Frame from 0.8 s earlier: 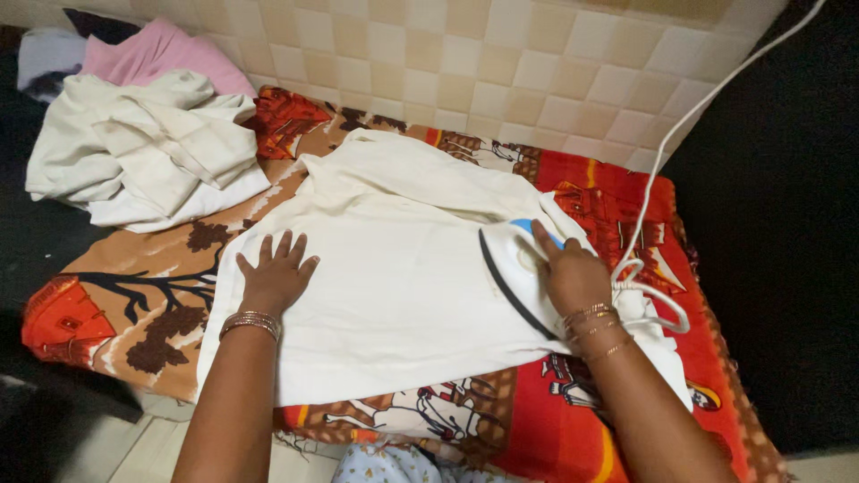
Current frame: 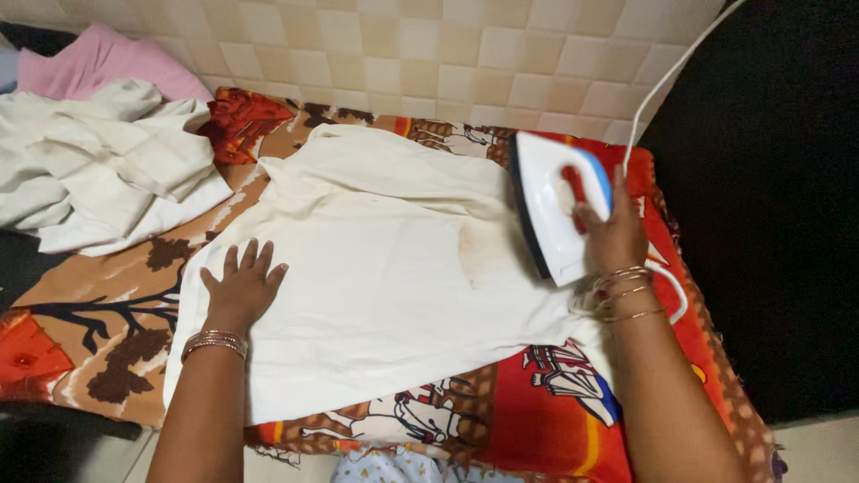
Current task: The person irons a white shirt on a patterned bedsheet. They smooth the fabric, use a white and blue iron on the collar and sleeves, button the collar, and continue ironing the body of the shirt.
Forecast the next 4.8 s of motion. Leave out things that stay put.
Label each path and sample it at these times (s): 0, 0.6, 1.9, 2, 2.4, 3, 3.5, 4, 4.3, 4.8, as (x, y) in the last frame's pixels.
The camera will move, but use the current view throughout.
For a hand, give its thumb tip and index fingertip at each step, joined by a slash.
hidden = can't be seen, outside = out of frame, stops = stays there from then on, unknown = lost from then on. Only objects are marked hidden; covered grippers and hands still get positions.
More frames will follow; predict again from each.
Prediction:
white and blue iron: (561, 204) (626, 143) (607, 155) stops
white shirt with brown stain: (383, 275) (383, 275) (383, 275) (388, 277) (371, 277) (379, 289) (401, 302) (401, 302) (402, 294) (403, 293)
left hand: (282, 269)/(267, 244) (286, 272)/(273, 246) (287, 267)/(250, 240) (284, 264)/(229, 240) (231, 249)/(228, 247) (350, 226)/(324, 181) (373, 237)/(360, 192) (405, 270)/(402, 204) (410, 266)/(405, 205) (283, 208)/(280, 201)
right hand: (580, 211)/(612, 169) (608, 184)/(651, 169) (502, 222)/(517, 191) (510, 220)/(514, 212) (521, 256)/(516, 240) (499, 268)/(500, 259) (656, 263)/(633, 259) (512, 268)/(518, 233) (561, 239)/(558, 228) (573, 291)/(588, 224)

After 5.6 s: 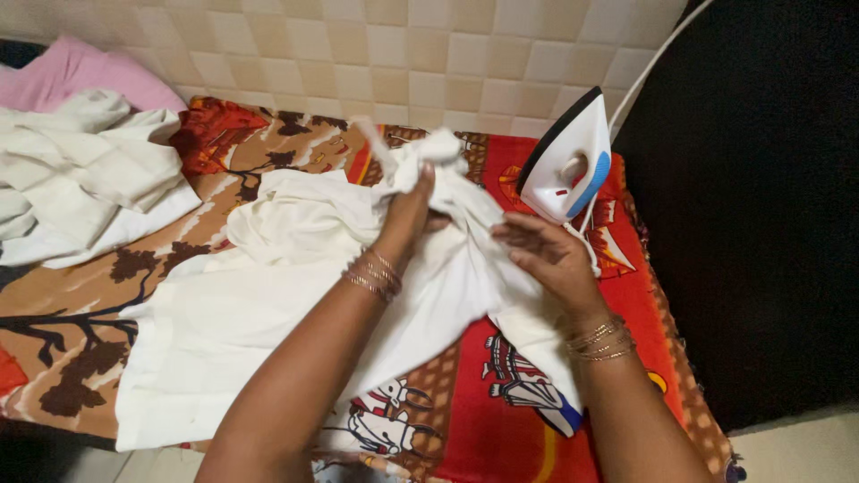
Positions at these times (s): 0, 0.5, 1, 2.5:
white shirt with brown stain: (356, 288) (450, 88) (394, 213) (352, 228)
left hand: (438, 167)/(444, 175) (317, 53)/(297, 34) (387, 274)/(353, 217) (326, 262)/(317, 265)
right hand: (509, 258)/(505, 215) (525, 261)/(574, 205) (474, 269)/(470, 251) (450, 308)/(465, 243)

